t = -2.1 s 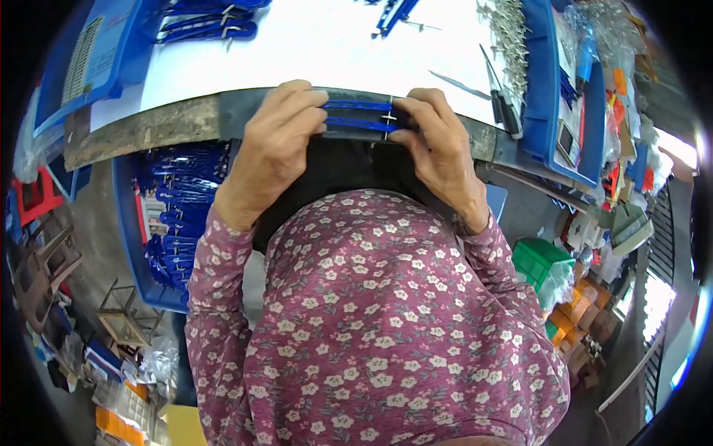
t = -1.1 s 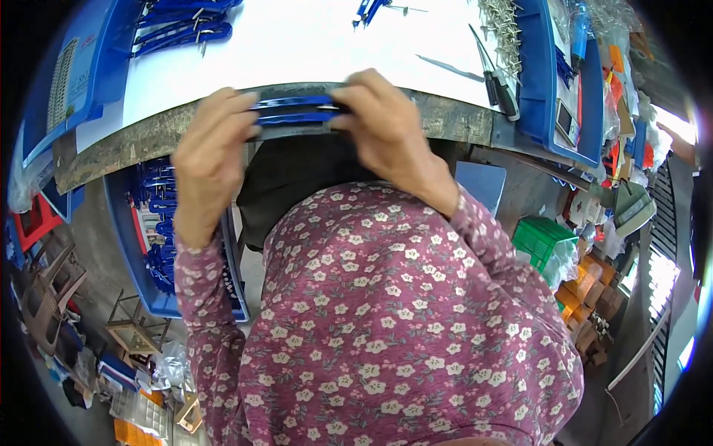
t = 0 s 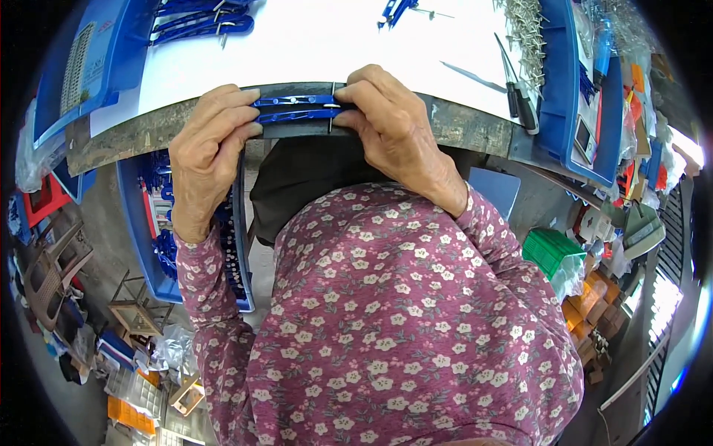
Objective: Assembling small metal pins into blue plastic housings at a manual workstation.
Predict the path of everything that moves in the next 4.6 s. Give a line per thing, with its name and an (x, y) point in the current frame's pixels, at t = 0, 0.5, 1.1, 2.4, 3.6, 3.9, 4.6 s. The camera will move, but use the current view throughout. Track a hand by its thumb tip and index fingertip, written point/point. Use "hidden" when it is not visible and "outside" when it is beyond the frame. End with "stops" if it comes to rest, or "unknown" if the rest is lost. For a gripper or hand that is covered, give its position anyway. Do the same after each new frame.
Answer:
blue plastic compass leg with metal pin: (296, 100) (247, 103) (314, 108) (391, 68) (443, 64) (455, 62) (484, 20)
blue plastic compass leg: (296, 115) (248, 114) (314, 119) (404, 72) (453, 69) (463, 67) (493, 28)
left hand: (244, 122)/(250, 111) (202, 121)/(210, 97) (253, 121)/(279, 100) (391, 115)/(389, 102) (455, 96)/(449, 88) (467, 89)/(461, 83) (479, 51)/(482, 44)
right hand: (343, 114)/(344, 96) (293, 113)/(291, 96) (352, 122)/(356, 104) (422, 56)/(418, 24) (450, 55)/(446, 41) (459, 46)/(454, 36) (496, 9)/(496, 2)

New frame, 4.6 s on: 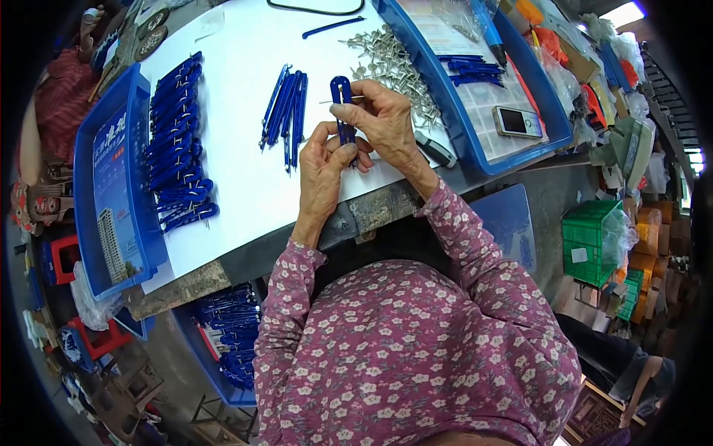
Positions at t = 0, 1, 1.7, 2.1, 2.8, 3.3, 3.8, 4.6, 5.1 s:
right hand: (336, 107)/(339, 95) (330, 120)/(331, 97) (334, 106)/(332, 100) (336, 103)/(339, 119) (331, 110)/(330, 91) (335, 103)/(335, 76) stops

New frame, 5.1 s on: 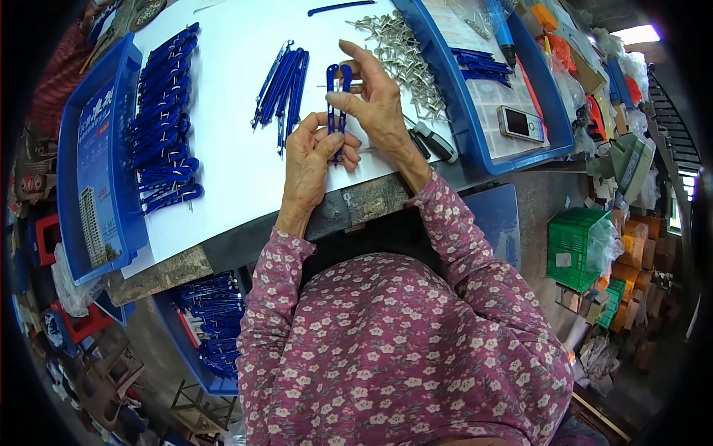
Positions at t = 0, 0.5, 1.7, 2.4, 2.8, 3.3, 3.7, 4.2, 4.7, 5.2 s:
blue plastic compass leg with metal pin: (331, 111) (329, 109) (320, 97) (332, 95) (357, 105) (351, 95) (334, 96) (339, 100) (341, 104) (340, 106)
blue plastic compass leg: (342, 113) (342, 110) (333, 99) (368, 110) (398, 93) (374, 91) (352, 101) (357, 103) (358, 107) (356, 110)
left hand: (338, 133)/(343, 125) (337, 130)/(341, 123) (332, 118)/(334, 109) (329, 114)/(336, 108) (335, 128)/(342, 114) (349, 121)/(361, 122) (343, 118)/(347, 116) (343, 122)/(353, 115) (345, 124)/(354, 117) (352, 133)/(353, 116)
right hand: (338, 78)/(337, 60) (333, 86)/(337, 62) (331, 96)/(332, 70) (370, 92)/(357, 74) (424, 99)/(411, 86) (375, 111)/(364, 96) (351, 106)/(345, 94) (356, 106)/(349, 96) (357, 107)/(352, 98) (361, 97)/(352, 100)

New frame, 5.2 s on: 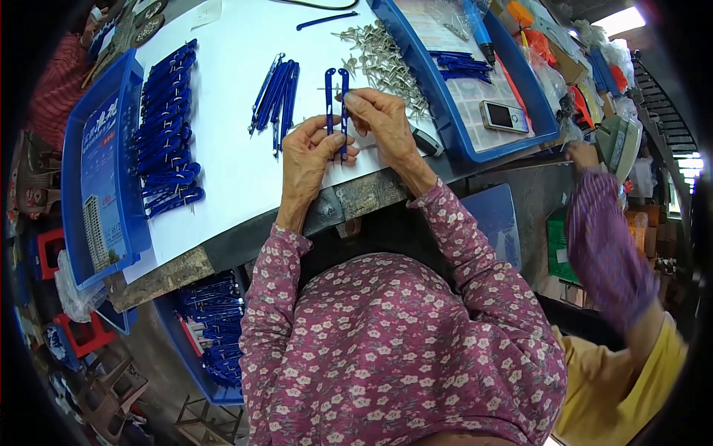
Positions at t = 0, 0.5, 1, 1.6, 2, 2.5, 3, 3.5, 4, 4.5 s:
blue plastic compass leg with metal pin: (330, 111) (333, 118) stops
left hand: (342, 135)/(342, 120) (343, 140)/(347, 128) stops

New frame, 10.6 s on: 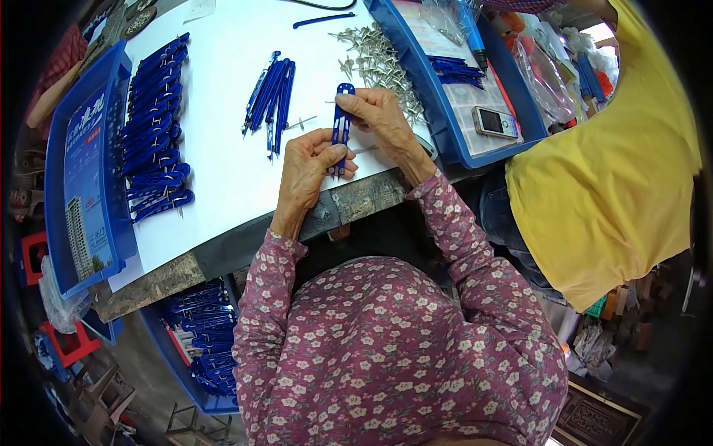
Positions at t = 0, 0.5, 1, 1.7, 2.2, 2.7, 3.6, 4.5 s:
right hand: (340, 107)/(344, 116) (337, 104)/(347, 119) (338, 104)/(348, 120) (333, 107)/(338, 113) (335, 111)/(332, 111) (387, 56)/(383, 53) (412, 112)/(407, 107) (375, 145)/(373, 145)

